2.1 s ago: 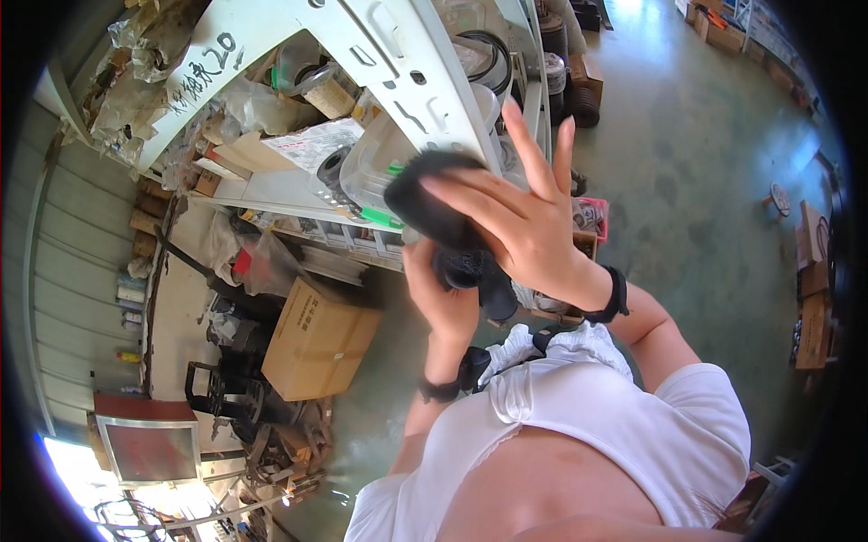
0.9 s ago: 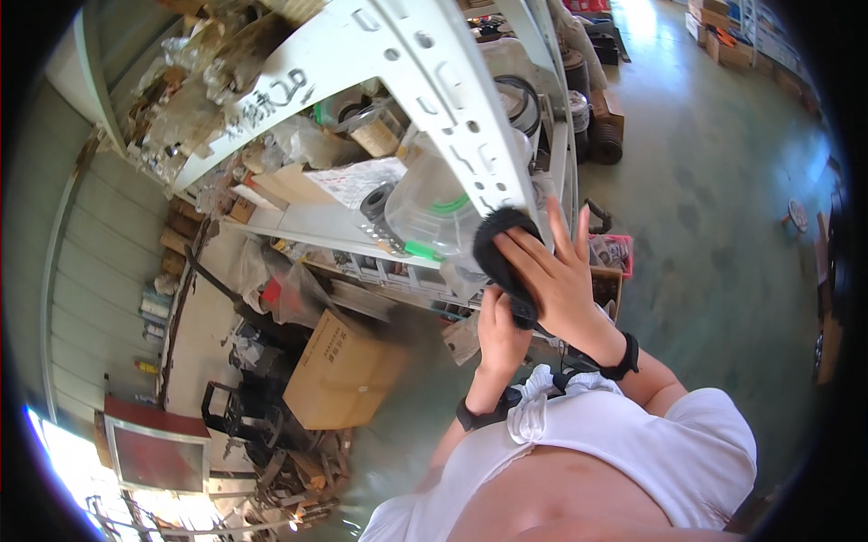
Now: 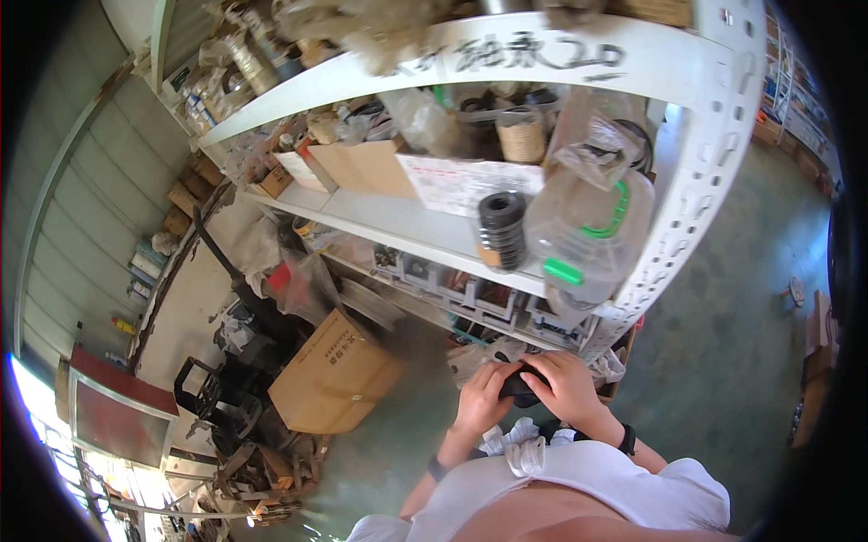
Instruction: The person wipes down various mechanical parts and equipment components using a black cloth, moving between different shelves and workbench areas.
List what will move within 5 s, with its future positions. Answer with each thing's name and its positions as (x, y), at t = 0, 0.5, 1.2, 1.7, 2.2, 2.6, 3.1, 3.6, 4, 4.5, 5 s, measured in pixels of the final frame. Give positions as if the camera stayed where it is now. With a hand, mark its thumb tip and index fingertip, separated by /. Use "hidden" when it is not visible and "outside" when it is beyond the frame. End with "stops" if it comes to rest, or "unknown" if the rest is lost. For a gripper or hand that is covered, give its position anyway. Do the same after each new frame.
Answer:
black cloth: (522, 385) (438, 390) (456, 314) (423, 204) (382, 149) (330, 142) (432, 154) (350, 142) (301, 170) (301, 239) (341, 275)
left hand: (507, 394)/(517, 367) (426, 400)/(427, 377) (443, 349)/(434, 317) (416, 257)/(417, 242) (377, 217)/(386, 208) (346, 209)/(354, 202) (419, 237)/(426, 225) (347, 213)/(353, 207) (315, 224)/(319, 218) (303, 273)/(290, 260) (335, 319)/(330, 299)
right hand: (526, 380)/(526, 361) (455, 402)/(454, 381) (457, 332)/(440, 315) (374, 213)/(381, 163) (355, 118)/(313, 87) (299, 135)/(274, 116) (423, 128)/(378, 70) (315, 121)/(288, 94) (282, 156)/(251, 133) (271, 258)/(260, 218) (321, 297)/(316, 245)

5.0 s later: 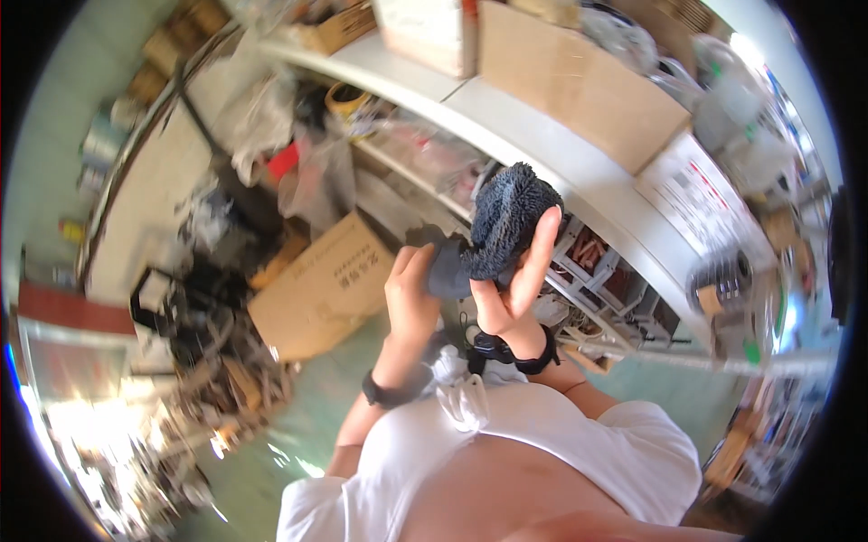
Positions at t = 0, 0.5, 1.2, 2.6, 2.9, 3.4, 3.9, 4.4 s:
black cloth: (495, 233) (364, 280) (235, 470) outside outside outside outside outside
left hand: (430, 276)/(428, 245) (369, 334)/(355, 302) (284, 501)/(270, 501) outside outside outside outside outside
right hand: (481, 277)/(542, 206) (363, 311)/(373, 226) (251, 444)/(206, 439) outside outside outside outside outside

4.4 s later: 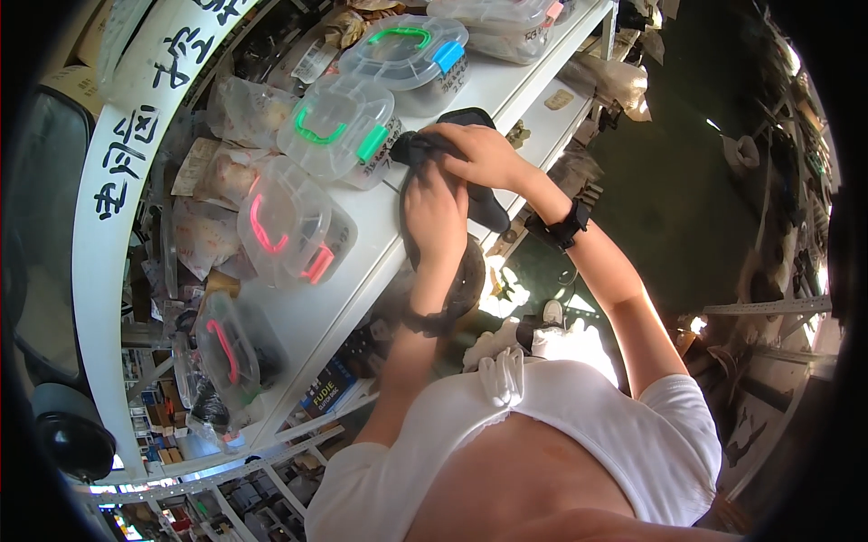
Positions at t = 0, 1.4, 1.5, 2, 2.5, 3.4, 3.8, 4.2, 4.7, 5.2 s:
black cloth: (448, 169) (414, 174) (409, 184) (372, 252) (455, 138) (395, 229) (373, 278) (508, 262) (500, 262) (466, 268)
left hand: (458, 185)/(430, 161) (443, 184)/(402, 160) (441, 205)/(404, 178) (394, 270)/(372, 258) (472, 159)/(464, 132) (410, 249)/(399, 229) (399, 290)/(373, 285) (516, 289)/(509, 270) (512, 300)/(495, 269) (468, 299)/(453, 283)
right hand: (446, 163)/(426, 131) (407, 163)/(409, 129) (413, 183)/(411, 146) (378, 263)/(370, 226) (465, 135)/(471, 107) (403, 238)/(412, 203) (385, 306)/(394, 262) (522, 288)/(536, 239) (516, 281)/(523, 231) (469, 282)/(483, 238)

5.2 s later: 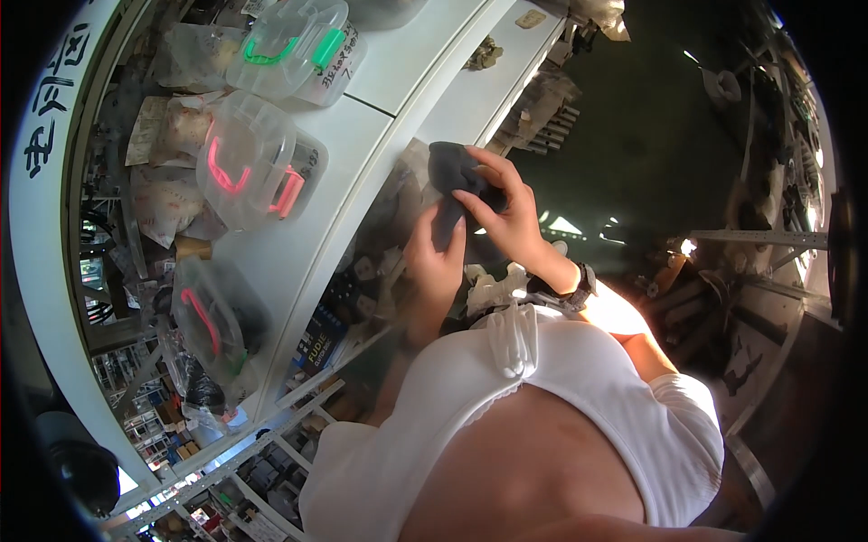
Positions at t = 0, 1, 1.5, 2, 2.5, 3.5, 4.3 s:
black cloth: (454, 183) (437, 187) (449, 200) (429, 218) (447, 169) (513, 84) (470, 107)
left hand: (459, 218)/(441, 202) (448, 198)/(430, 187) (445, 197)/(428, 176) (405, 186)/(414, 174) (421, 134)/(429, 126) (511, 96)/(483, 73) (450, 91)/(465, 94)
right hand: (459, 198)/(470, 147) (431, 164)/(432, 152) (436, 193)/(431, 163) (406, 174)/(416, 158) (429, 131)/(432, 118) (527, 85)/(529, 64) (458, 76)/(464, 68)

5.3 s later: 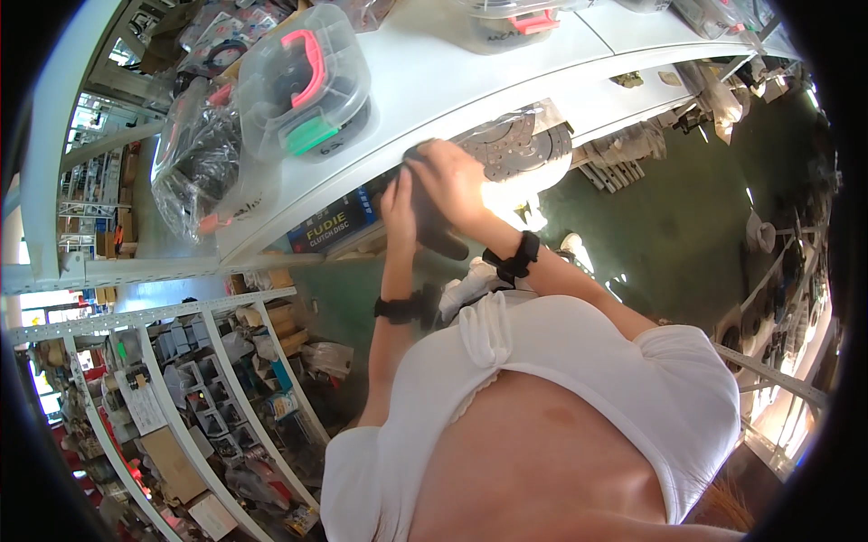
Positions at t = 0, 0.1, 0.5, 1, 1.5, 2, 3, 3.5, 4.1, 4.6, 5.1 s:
black cloth: (429, 206) (405, 220) (418, 198) (524, 156) (508, 160) (561, 143) (661, 103) (707, 89) (767, 92) (797, 140) (802, 151)
left hand: (401, 173)/(413, 171) (377, 191)/(391, 186) (401, 193)/(399, 182) (519, 151)/(500, 129) (484, 116)/(484, 107) (534, 91)/(544, 92) (656, 51)/(649, 56) (707, 49)/(702, 54) (772, 103)/(763, 87) (797, 150)/(788, 129) (795, 149)/(794, 143)
right hand: (414, 164)/(422, 155) (388, 187)/(394, 177) (415, 185)/(418, 169) (530, 137)/(525, 121) (505, 116)/(515, 105) (570, 89)/(579, 89) (668, 56)/(673, 59) (711, 54)/(715, 57) (772, 91)/(769, 87) (802, 142)/(800, 137) (809, 158)/(810, 155)

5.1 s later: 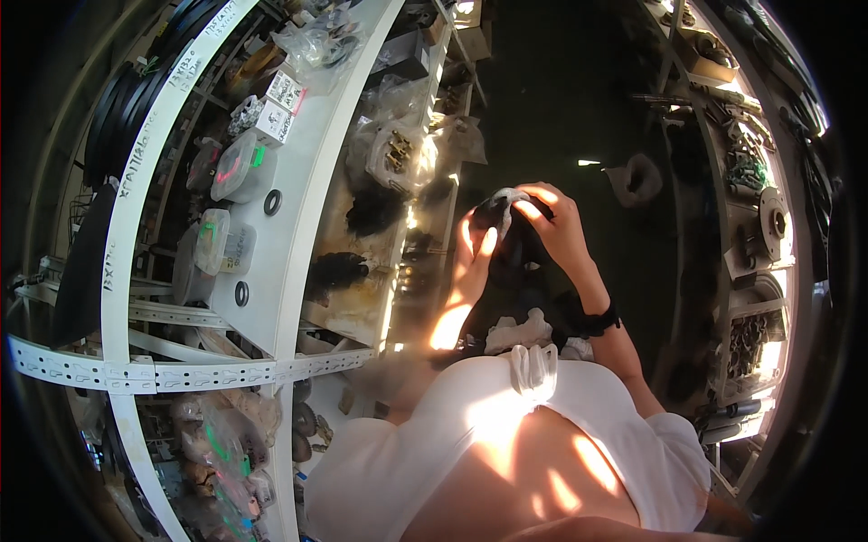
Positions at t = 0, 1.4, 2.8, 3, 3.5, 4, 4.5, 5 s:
black cloth: (502, 214) (341, 153) (349, 172) (349, 163) (350, 144) (340, 154) (346, 144) (342, 144)
left hand: (493, 231)/(488, 214) (327, 159)/(311, 153) (342, 157)/(305, 167) (341, 141)/(312, 152) (347, 153)/(328, 152) (341, 167)/(328, 167) (344, 153)/(331, 151) (333, 148)/(324, 147)
right hand: (519, 208)/(518, 194) (330, 143)/(310, 126) (317, 156)/(302, 156) (330, 135)/(319, 133) (323, 138)/(304, 138) (326, 150)/(309, 155) (310, 149)/(299, 158) (305, 150)/(297, 158)

